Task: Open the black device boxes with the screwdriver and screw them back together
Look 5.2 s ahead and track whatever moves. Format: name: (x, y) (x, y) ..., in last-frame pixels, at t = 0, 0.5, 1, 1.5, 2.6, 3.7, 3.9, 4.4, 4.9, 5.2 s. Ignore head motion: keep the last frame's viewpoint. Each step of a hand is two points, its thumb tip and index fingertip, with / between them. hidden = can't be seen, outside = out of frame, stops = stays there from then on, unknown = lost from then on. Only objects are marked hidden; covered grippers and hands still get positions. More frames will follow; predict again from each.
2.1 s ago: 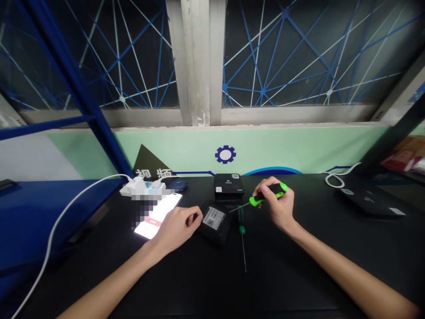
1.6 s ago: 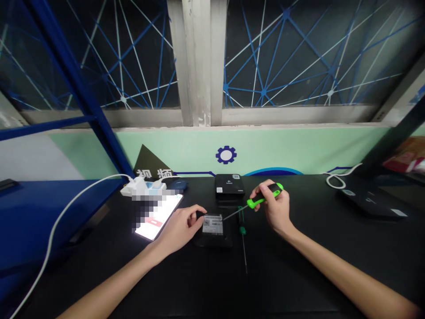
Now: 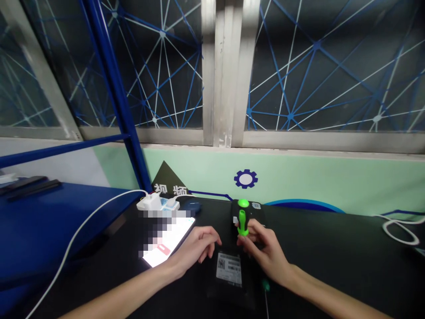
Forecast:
bright green and black screwdriver: (243, 225) (253, 222) (253, 226) (255, 225) (253, 221) (253, 224) (253, 224) (253, 222) (252, 219) (251, 217)
left hand: (219, 236)/(221, 246) (225, 240)/(223, 251) (225, 241)/(223, 252) (224, 244)/(222, 256) (225, 246)/(221, 258) (220, 249)/(224, 244) stops
right hand: (239, 237)/(239, 235) (247, 241)/(240, 244) (246, 244)/(243, 245) (249, 245)/(243, 241) (247, 244)/(244, 242) (247, 241)/(245, 246) (245, 241)/(245, 243) (248, 241)/(244, 240) (248, 240)/(244, 242) (247, 240)/(245, 239)

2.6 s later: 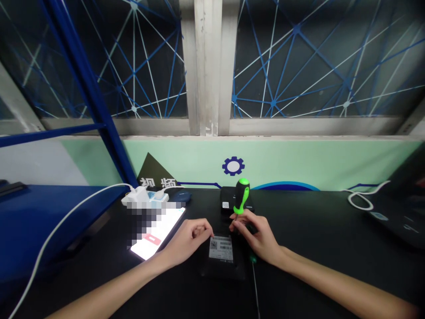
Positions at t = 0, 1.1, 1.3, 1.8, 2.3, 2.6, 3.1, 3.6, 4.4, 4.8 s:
black device box with large barcode label: (222, 255) (223, 251) (223, 252) (223, 251) (223, 251) (223, 251) (223, 252) (223, 251) (221, 247) (221, 246)
bright green and black screwdriver: (240, 203) (240, 206) (240, 205) (240, 203) (239, 201) (239, 199) (241, 200) (244, 200) (248, 198) (242, 202)
left hand: (215, 228)/(211, 241) (210, 233)/(214, 228) (211, 234)/(214, 229) (211, 233)/(214, 228) (210, 233)/(214, 229) (211, 234)/(214, 229) (209, 233)/(212, 223) (210, 233)/(212, 225) (206, 231)/(198, 237) (209, 235)/(216, 217)

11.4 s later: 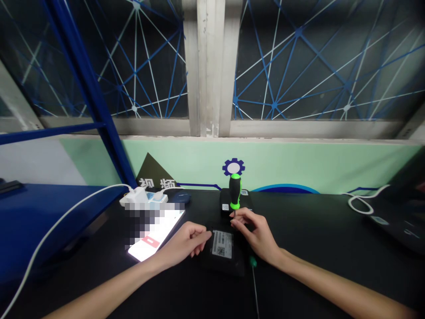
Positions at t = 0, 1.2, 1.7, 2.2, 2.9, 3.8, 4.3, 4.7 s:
bright green and black screwdriver: (235, 199) (243, 204) (243, 202) (241, 205) (243, 205) (241, 205) (253, 202) (248, 211)
left hand: (214, 235)/(201, 251) (214, 234)/(201, 250) (214, 235)/(201, 251) (214, 234)/(201, 251) (214, 235)/(201, 251) (215, 236)/(201, 250) (210, 228)/(199, 248) (209, 226)/(210, 222)
right hand: (234, 221)/(232, 220) (235, 221)/(233, 220) (238, 218)/(232, 220) (236, 220)/(232, 221) (235, 219)/(232, 219) (236, 219)/(234, 220) (242, 219)/(241, 219) (239, 236)/(240, 235)

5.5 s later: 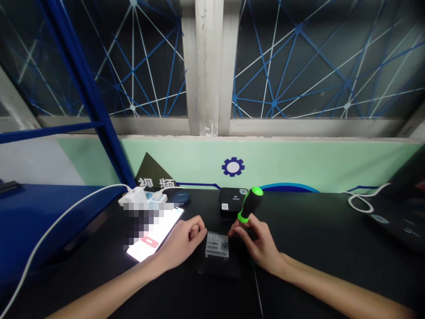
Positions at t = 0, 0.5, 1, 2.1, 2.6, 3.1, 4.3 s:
bright green and black screwdriver: (247, 212) (242, 208) (243, 208) (243, 205) (240, 204) stops
left hand: (208, 228)/(201, 237) (209, 236)/(197, 247) (209, 236)/(196, 247) (213, 233)/(202, 245) (211, 228)/(206, 244) (211, 229)/(208, 245) (211, 228)/(210, 242)
right hand: (236, 228)/(236, 233) (234, 224)/(235, 227) (237, 224)/(233, 224) (237, 222)/(232, 223) stops

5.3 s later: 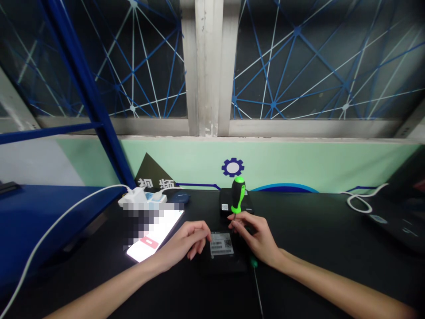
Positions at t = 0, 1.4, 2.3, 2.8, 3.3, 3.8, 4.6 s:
bright green and black screwdriver: (237, 202) (237, 204) (237, 203) (257, 208) (265, 211) (264, 233) hidden
left hand: (211, 229)/(209, 243) (210, 229)/(210, 243) (210, 229)/(209, 243) (210, 229)/(209, 244) (210, 230)/(209, 245) (210, 230)/(209, 243) (198, 216)/(193, 231)
right hand: (234, 222)/(229, 221) (234, 223)/(233, 224) (233, 224)/(232, 224) (241, 218)/(240, 225) (271, 230)/(285, 248) (273, 252)/(284, 267) (229, 277)/(224, 225)

